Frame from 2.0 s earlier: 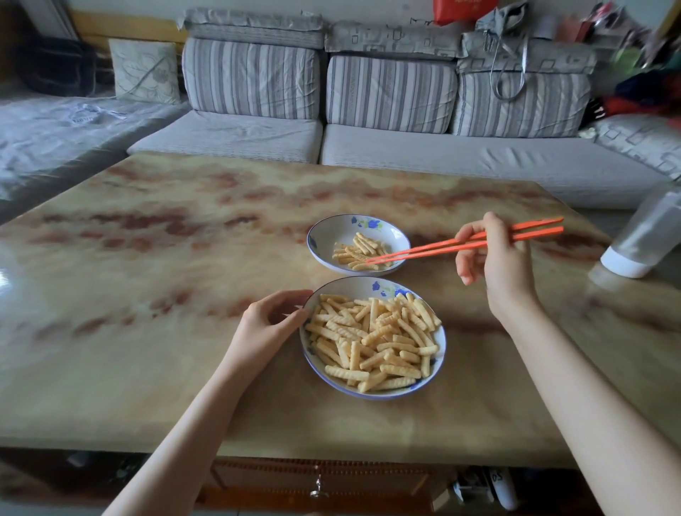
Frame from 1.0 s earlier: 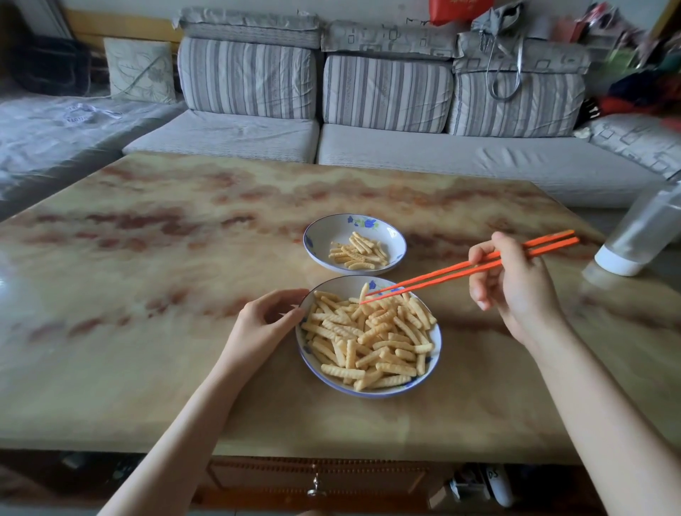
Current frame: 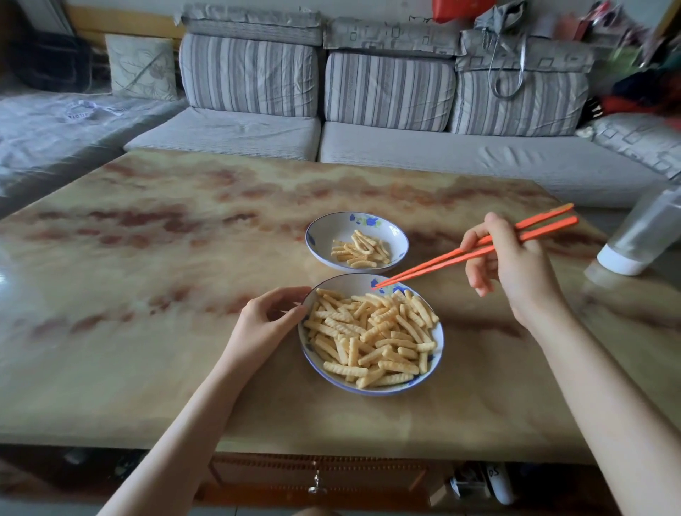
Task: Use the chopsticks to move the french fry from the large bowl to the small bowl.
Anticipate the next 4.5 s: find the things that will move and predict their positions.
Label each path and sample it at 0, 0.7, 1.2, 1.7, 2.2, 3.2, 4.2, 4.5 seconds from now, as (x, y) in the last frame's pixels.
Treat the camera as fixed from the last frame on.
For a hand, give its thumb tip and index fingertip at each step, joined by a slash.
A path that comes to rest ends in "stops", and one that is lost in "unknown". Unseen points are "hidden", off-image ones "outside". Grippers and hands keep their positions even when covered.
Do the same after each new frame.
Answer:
pair of orange chopsticks: (476, 250) (467, 254) (434, 225) (458, 248) (459, 260) (453, 247) (446, 233) (431, 226)
crinkle-cut french fry: hidden (369, 282) (359, 236) hidden hidden hidden hidden hidden
right hand: (490, 215)/(466, 248) (488, 225)/(466, 249) (454, 206)/(428, 223) (476, 213)/(454, 243) (479, 227)/(457, 254) (474, 214)/(451, 242) (468, 209)/(440, 232) (452, 202)/(424, 225)

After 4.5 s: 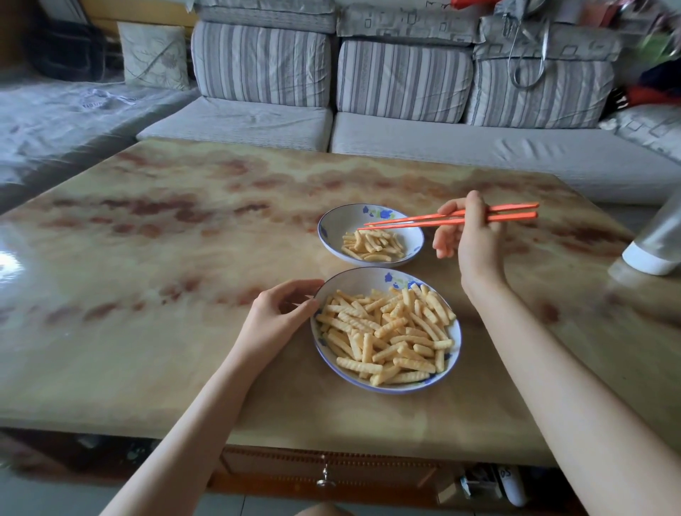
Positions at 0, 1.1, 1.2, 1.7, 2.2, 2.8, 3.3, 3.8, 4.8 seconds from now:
pair of orange chopsticks: (450, 219) (447, 263) (450, 259) (455, 223) (452, 258) (469, 242) (467, 233) (442, 264) (455, 222)
crinkle-cut french fry: (346, 296) (344, 295) (345, 283) (370, 248) (370, 248) (370, 248) (370, 248) (370, 248) hidden
crinkle-cut french fry: hidden hidden hidden hidden (352, 309) (348, 263) hidden hidden hidden
crinkle-cut french fry: hidden hidden hidden hidden hidden (333, 307) (333, 307) (333, 307) (373, 230)
right hand: (473, 194)/(443, 218) (467, 228)/(444, 259) (473, 227)/(450, 255) (480, 199)/(450, 222) (474, 217)/(449, 252) (497, 209)/(468, 237) (492, 209)/(461, 232) (460, 223)/(440, 259) (479, 199)/(448, 219)

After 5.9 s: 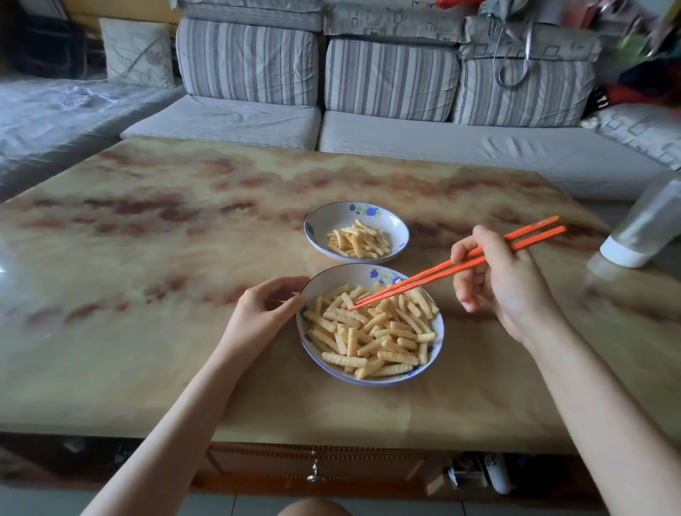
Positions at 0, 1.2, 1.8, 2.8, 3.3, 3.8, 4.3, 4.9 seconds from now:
pair of orange chopsticks: (456, 266) (443, 221) (446, 250) (421, 209) (443, 224) (422, 260) (454, 233) (461, 223)
crinkle-cut french fry: hidden hidden (355, 295) (345, 220) hidden hidden hidden hidden
crinkle-cut french fry: hidden hidden hidden hidden (333, 300) (329, 297) (349, 243) hidden
right hand: (476, 228)/(453, 261) (465, 197)/(438, 220) (460, 213)/(439, 247) (442, 188)/(416, 206) (462, 196)/(437, 222) (438, 224)/(419, 257) (479, 209)/(453, 229) (484, 199)/(455, 221)

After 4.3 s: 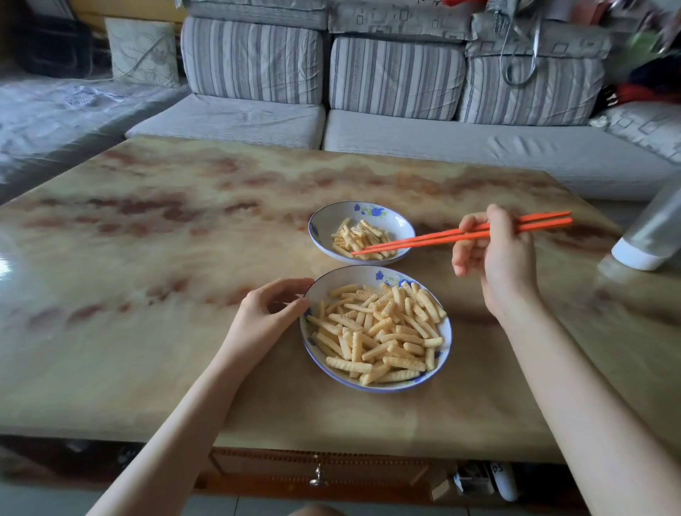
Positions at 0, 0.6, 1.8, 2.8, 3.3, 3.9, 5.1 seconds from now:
pair of orange chopsticks: (463, 235) (470, 224) (470, 231) (454, 256) (458, 257) (458, 224) (450, 262)
crinkle-cut french fry: (345, 289) (345, 289) (358, 242) hidden hidden hidden hidden
crinkle-cut french fry: hidden hidden hidden hidden (354, 300) (368, 231) hidden
right hand: (489, 210)/(462, 231) (494, 199)/(464, 223) (496, 206)/(467, 228) (472, 214)/(450, 251) (476, 220)/(456, 251) (483, 203)/(453, 221) (466, 226)/(443, 260)

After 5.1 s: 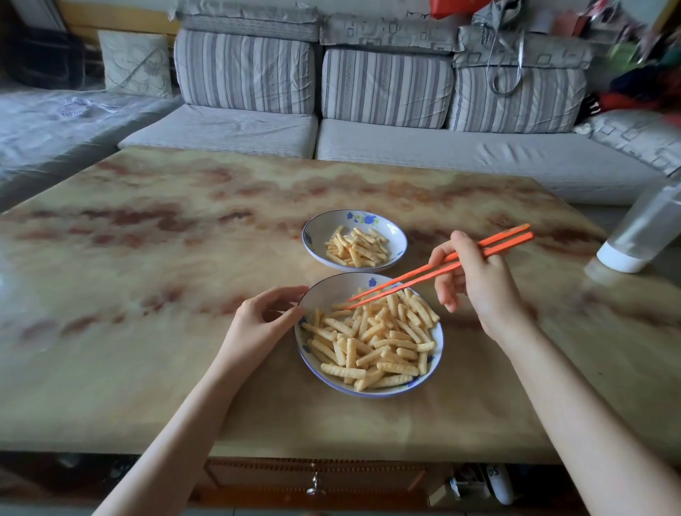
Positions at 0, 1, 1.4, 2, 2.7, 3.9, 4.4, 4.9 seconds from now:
pair of orange chopsticks: (439, 268) (437, 224) (465, 246) (457, 254) (466, 234) (484, 229) (474, 238) (478, 270)
right hand: (455, 233)/(433, 266) (460, 202)/(431, 222) (482, 212)/(459, 244) (479, 224)/(453, 252) (488, 209)/(461, 232) (509, 204)/(480, 226) (496, 210)/(468, 236) (497, 230)/(472, 265)

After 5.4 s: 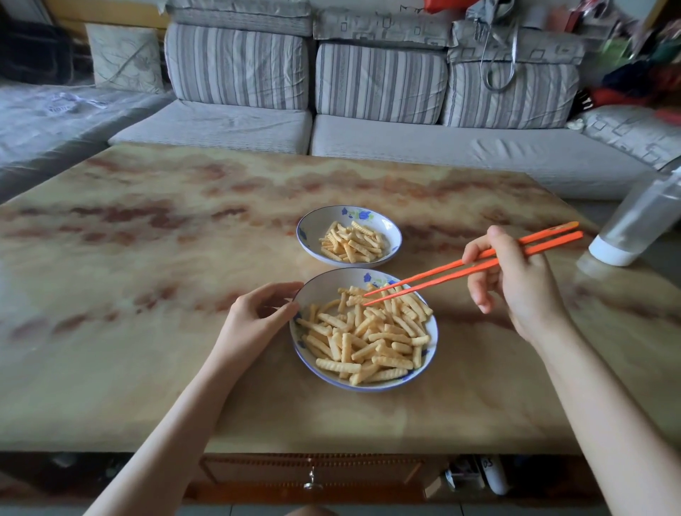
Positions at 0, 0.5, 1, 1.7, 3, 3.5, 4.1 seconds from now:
pair of orange chopsticks: (472, 266) (478, 256) (456, 224) (467, 267) (457, 255) (465, 246) (458, 229)
crinkle-cut french fry: (360, 300) (359, 275) hidden hidden hidden hidden hidden
crinkle-cut french fry: hidden hidden hidden hidden (348, 292) (359, 264) hidden
right hand: (491, 228)/(466, 261) (503, 223)/(476, 251) (480, 205)/(453, 222) (486, 229)/(463, 263) (476, 217)/(451, 250) (491, 216)/(464, 242) (481, 206)/(452, 228)

